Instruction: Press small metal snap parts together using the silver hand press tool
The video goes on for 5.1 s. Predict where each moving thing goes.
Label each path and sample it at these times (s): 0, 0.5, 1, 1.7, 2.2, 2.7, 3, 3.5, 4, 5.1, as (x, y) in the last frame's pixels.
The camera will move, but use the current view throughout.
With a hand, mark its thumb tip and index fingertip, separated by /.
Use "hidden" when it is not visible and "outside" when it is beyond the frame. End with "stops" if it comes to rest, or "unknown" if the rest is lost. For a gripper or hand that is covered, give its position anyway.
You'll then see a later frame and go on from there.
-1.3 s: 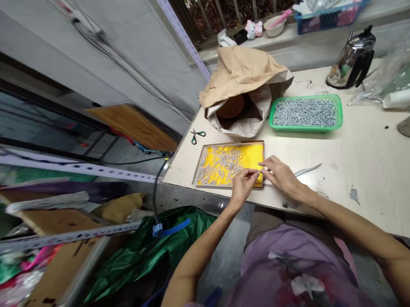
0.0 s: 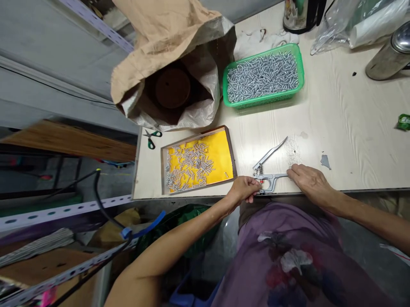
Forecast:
left hand: (261, 186)/(259, 189) (263, 186)/(259, 190) (265, 186)/(262, 190) (264, 187)/(262, 189) (263, 186)/(263, 192) (289, 190)/(292, 189) (289, 190)/(293, 189) (265, 182)/(261, 188) (264, 186)/(262, 190) (266, 186)/(263, 191)
right hand: (297, 175)/(291, 180) (278, 138)/(280, 144) (278, 137)/(282, 146) (283, 139)/(285, 146) (282, 137)/(283, 144) (284, 138)/(285, 145) (280, 135)/(282, 142) (282, 137)/(283, 145) (283, 138)/(283, 147) (291, 171)/(286, 178)

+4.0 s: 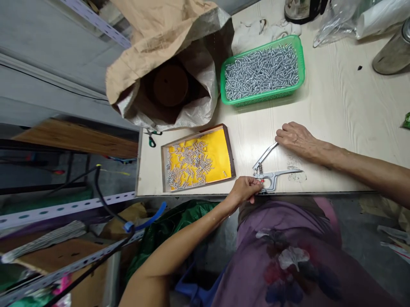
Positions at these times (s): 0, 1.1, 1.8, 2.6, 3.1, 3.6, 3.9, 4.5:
silver hand press tool: (270, 173) (269, 174) (272, 175) (273, 173) (285, 170) (287, 166) (270, 163) (265, 155)
left hand: (262, 185)/(260, 189) (264, 185)/(261, 190) (266, 186)/(263, 190) (264, 186)/(261, 193) (285, 176)/(287, 154) (287, 167)/(286, 164) (290, 180)/(295, 166) (254, 188)/(259, 185)
right hand: (281, 136)/(282, 146) (289, 171)/(284, 178) (289, 173)/(286, 180) (286, 173)/(284, 156) (293, 174)/(288, 157) (292, 164)/(291, 167) (291, 159)/(292, 152) (258, 173)/(261, 179)

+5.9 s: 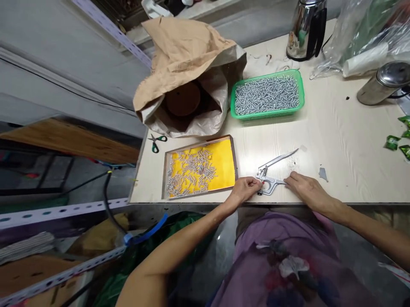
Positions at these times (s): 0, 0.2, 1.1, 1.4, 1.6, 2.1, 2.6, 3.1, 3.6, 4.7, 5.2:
silver hand press tool: (272, 179) (272, 180) (273, 179) (273, 181) (272, 181) (283, 180) (283, 172) (269, 173) (266, 166) (271, 176) (273, 176)
small metal snap part: hidden hidden hidden hidden hidden hidden hidden hidden hidden (235, 172) (264, 182)
left hand: (265, 183)/(260, 188) (265, 186)/(260, 189) (262, 188)/(259, 190) (264, 189)/(258, 192) (262, 190)/(257, 194) (282, 185)/(287, 169) (282, 174)/(281, 171) (296, 192)/(299, 177) (272, 209)/(280, 205) (235, 174)/(235, 174) (267, 182)/(262, 185)
right hand: (287, 184)/(287, 187) (286, 183)/(287, 188) (287, 184)/(287, 185) (284, 185)/(281, 157) (284, 182)/(281, 162) (286, 183)/(283, 170) (289, 170)/(288, 174) (290, 151)/(288, 153) (264, 182)/(266, 187) (281, 177)/(279, 175) (291, 177)/(286, 181)

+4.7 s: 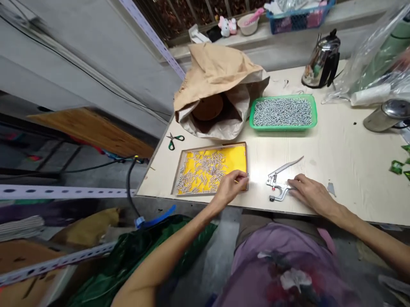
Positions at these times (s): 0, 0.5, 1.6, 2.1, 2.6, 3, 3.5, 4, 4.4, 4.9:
silver hand press tool: (282, 185) (283, 185) (282, 185) (297, 182) (297, 176) (279, 178) (279, 180) (279, 172) (282, 184) (282, 182)
small metal snap part: (247, 177) (274, 190) (272, 191) hidden hidden hidden hidden hidden hidden hidden
small metal snap part: hidden hidden hidden hidden hidden hidden hidden hidden (248, 178) (271, 185)
left hand: (247, 178)/(247, 179) (277, 190)/(271, 193) (272, 191)/(269, 194) (294, 188)/(298, 173) (294, 181)/(296, 173) (299, 193)/(303, 189) (226, 176)/(226, 179) (223, 175)/(226, 175) (247, 180)/(248, 181) (271, 185)/(269, 188)
right hand: (292, 187)/(289, 185) (301, 189)/(295, 192) (293, 188)/(294, 176) (300, 190)/(298, 176) (301, 179)/(299, 175) (299, 158)/(300, 162) (291, 184)/(288, 185) (273, 187)/(270, 194) (272, 132)/(269, 133) (293, 185)/(288, 185)

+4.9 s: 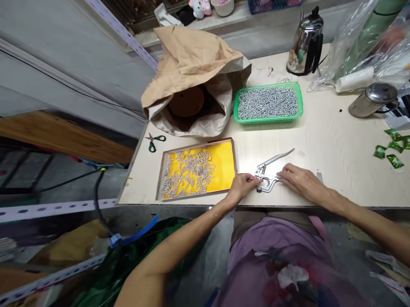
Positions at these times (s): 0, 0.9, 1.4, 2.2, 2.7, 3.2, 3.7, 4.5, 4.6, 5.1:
silver hand press tool: (271, 177) (270, 180) (270, 181) (269, 181) (279, 177) (281, 172) (266, 177) (268, 178) stops
small metal snap part: (261, 180) (261, 184) (261, 186) (260, 189) hidden hidden hidden hidden hidden hidden
left hand: (261, 180)/(258, 183) (264, 186)/(255, 191) (268, 191)/(258, 192) (261, 189)/(254, 194) (278, 182)/(280, 165) (281, 176)/(281, 167) (299, 200)/(296, 180) (212, 167)/(215, 169) (212, 167)/(214, 170) (256, 183)/(256, 186)
right hand: (281, 179)/(277, 179) (283, 180)/(281, 181) (278, 184)/(276, 173) (282, 181)/(280, 167) (288, 182)/(284, 168) (287, 176)/(285, 166) (279, 154)/(277, 153) (259, 100)/(254, 101) (260, 100)/(255, 92) (282, 182)/(280, 184)

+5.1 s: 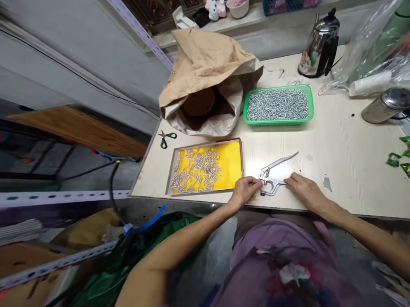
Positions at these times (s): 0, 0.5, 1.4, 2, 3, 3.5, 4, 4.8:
silver hand press tool: (275, 180) (275, 180) (274, 180) (287, 179) (268, 182) (267, 187) (276, 186) (276, 184)
left hand: (262, 183)/(262, 187) (265, 186)/(264, 191) (262, 183)/(260, 187) (285, 184)/(286, 174) (303, 208)/(302, 191) (218, 163)/(220, 163) (219, 155)/(223, 158) (267, 190)/(262, 196)
right hand: (289, 184)/(286, 186) (292, 183)/(288, 189) (285, 182)/(285, 169) (293, 182)/(291, 175) (274, 170)/(272, 173) (260, 175)/(257, 179) (290, 112)/(281, 109) (293, 187)/(288, 192)

